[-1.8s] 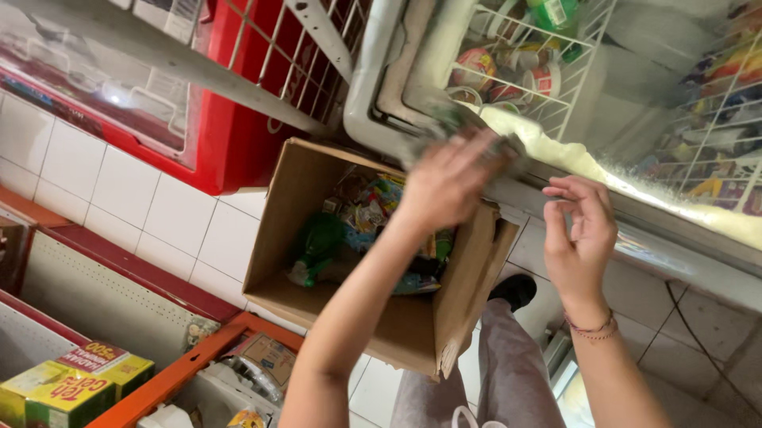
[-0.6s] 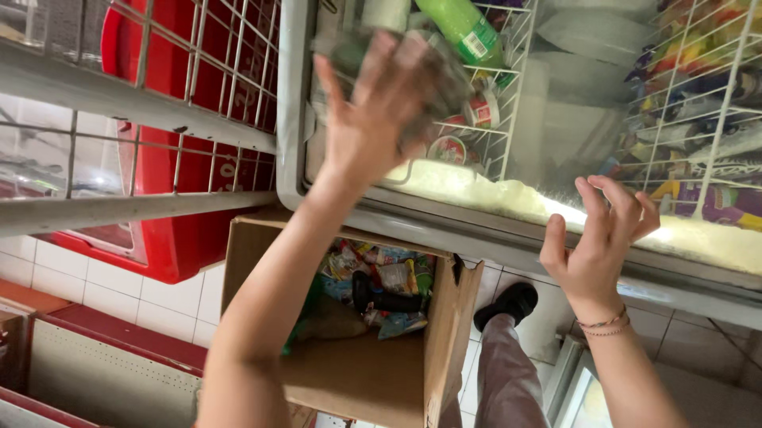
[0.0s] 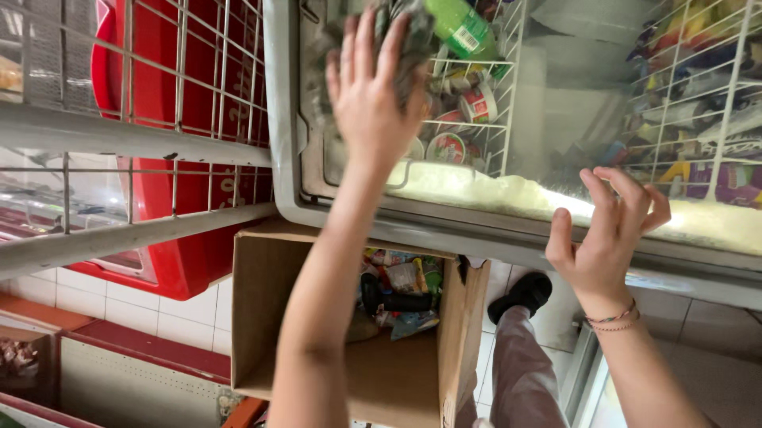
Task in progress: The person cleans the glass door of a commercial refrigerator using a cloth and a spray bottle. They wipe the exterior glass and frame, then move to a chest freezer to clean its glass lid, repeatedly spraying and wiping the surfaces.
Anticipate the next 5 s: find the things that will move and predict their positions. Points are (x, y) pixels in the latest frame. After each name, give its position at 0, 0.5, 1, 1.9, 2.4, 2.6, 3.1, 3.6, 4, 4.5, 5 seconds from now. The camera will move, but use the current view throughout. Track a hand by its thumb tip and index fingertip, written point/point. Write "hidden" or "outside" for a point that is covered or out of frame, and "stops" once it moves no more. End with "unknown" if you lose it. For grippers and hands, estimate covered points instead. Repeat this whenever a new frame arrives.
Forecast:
grey-green cleaning cloth: (371, 62) (447, 44) (583, 38) (740, 197) outside (699, 266) (633, 263) (339, 218) (284, 185) (276, 96) (271, 79)
left hand: (427, 70)/(410, 21) (505, 77)/(517, 24) (620, 76)/(654, 25) (744, 247)/outside outside (722, 323)/outside (657, 291)/(697, 280) (370, 238)/(369, 211) (321, 166)/(284, 138) (324, 97)/(284, 44) (325, 62)/(300, 31)
right hand: (564, 206)/(584, 176) (572, 207)/(592, 176) (652, 223)/(686, 195) outside outside outside outside (444, 269)/(451, 237) (372, 226)/(362, 197) (364, 156)/(365, 102) (381, 148)/(368, 104)

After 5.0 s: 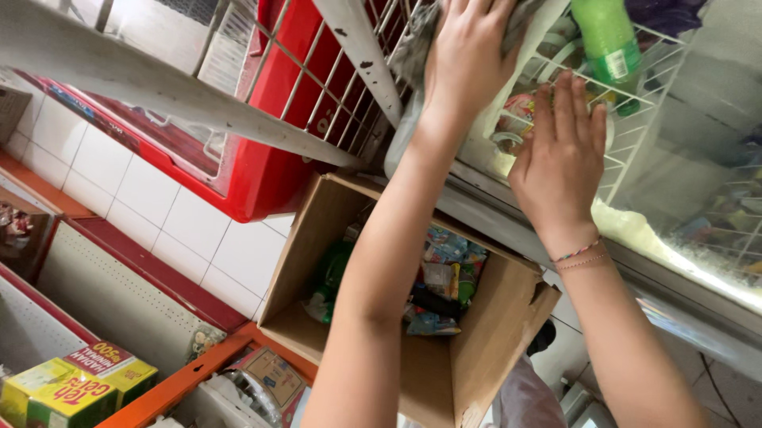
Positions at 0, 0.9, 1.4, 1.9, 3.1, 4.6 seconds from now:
grey-green cleaning cloth: (452, 30) (429, 155) (507, 225) (711, 319) outside outside
left hand: (519, 30)/outside (457, 185)/(466, 149) (547, 265)/(555, 224) (726, 358)/outside outside outside
right hand: (535, 138)/(546, 88) (537, 131)/(544, 87) (578, 126)/(571, 87) outside outside outside

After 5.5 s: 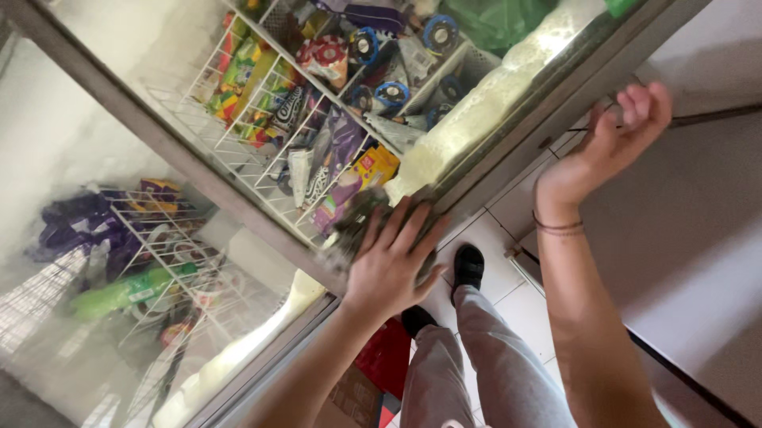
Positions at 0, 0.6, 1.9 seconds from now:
grey-green cleaning cloth: (375, 232) (622, 4) (364, 296)
left hand: (439, 265)/(444, 219) (655, 59)/outside (412, 286)/(411, 268)
right hand: (606, 116)/(649, 84) (701, 114)/(749, 92) (507, 217)/(517, 197)

